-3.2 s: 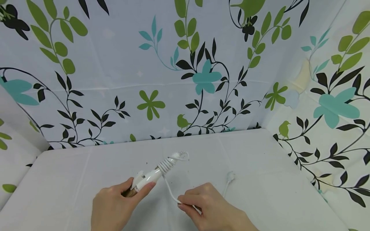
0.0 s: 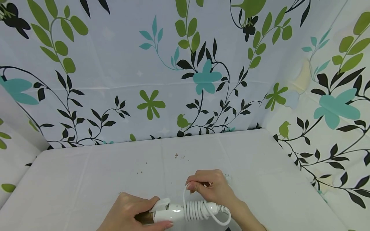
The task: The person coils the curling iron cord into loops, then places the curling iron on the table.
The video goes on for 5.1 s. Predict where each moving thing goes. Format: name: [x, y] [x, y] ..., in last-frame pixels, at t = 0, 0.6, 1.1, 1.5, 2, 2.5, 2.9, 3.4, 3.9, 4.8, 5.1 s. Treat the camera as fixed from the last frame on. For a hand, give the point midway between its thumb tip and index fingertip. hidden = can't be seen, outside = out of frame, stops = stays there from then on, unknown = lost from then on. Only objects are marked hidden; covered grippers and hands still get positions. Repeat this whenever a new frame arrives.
white curling iron with cord: [174, 213] [170, 202] [168, 194] [164, 188] [157, 180] [152, 175] [143, 170] [144, 170] [148, 173] [158, 190] [161, 193]
left hand: [160, 219] [160, 209] [159, 200] [157, 195] [148, 183] [142, 180] [132, 174] [133, 174] [138, 176] [149, 198] [150, 198]
right hand: [183, 187] [182, 185] [178, 184] [180, 187] [178, 189] [179, 187] [179, 185] [174, 201] [174, 216] [176, 209] [176, 206]

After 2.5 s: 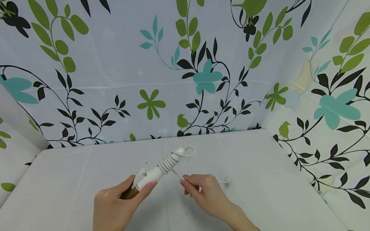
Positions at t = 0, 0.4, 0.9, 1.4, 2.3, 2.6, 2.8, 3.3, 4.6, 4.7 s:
white curling iron with cord: [152, 175] [143, 169] [144, 170] [148, 173] [158, 189] [161, 193] [162, 196] [167, 209] [173, 219] [174, 219]
left hand: [142, 180] [132, 173] [133, 173] [138, 176] [149, 198] [150, 198] [153, 198] [155, 216] [161, 223] [161, 223]
right hand: [179, 187] [179, 185] [173, 201] [174, 215] [176, 209] [176, 205] [175, 204] [178, 198] [185, 192] [185, 192]

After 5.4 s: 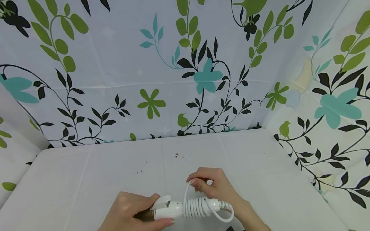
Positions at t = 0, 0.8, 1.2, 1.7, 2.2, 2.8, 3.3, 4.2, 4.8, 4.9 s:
white curling iron with cord: [174, 210] [168, 195] [163, 186] [157, 179] [154, 176] [146, 171] [149, 175] [160, 192] [168, 208] [168, 209]
left hand: [163, 216] [161, 200] [155, 189] [148, 182] [146, 181] [136, 177] [138, 178] [152, 196] [156, 215] [155, 217]
right hand: [186, 182] [184, 183] [183, 182] [174, 194] [173, 196] [177, 192] [177, 202] [175, 196] [177, 194] [179, 193]

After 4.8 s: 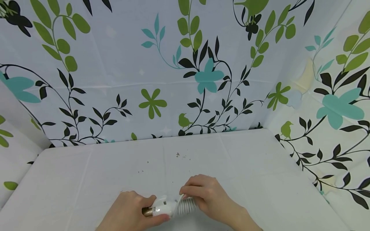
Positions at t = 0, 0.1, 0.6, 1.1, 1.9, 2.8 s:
white curling iron with cord: [169, 208] [169, 209] [172, 223] [173, 212] [163, 188] [173, 200]
left hand: [157, 215] [157, 216] [163, 225] [162, 218] [155, 197] [163, 209]
right hand: [179, 194] [180, 193] [180, 200] [178, 191] [169, 202] [176, 220]

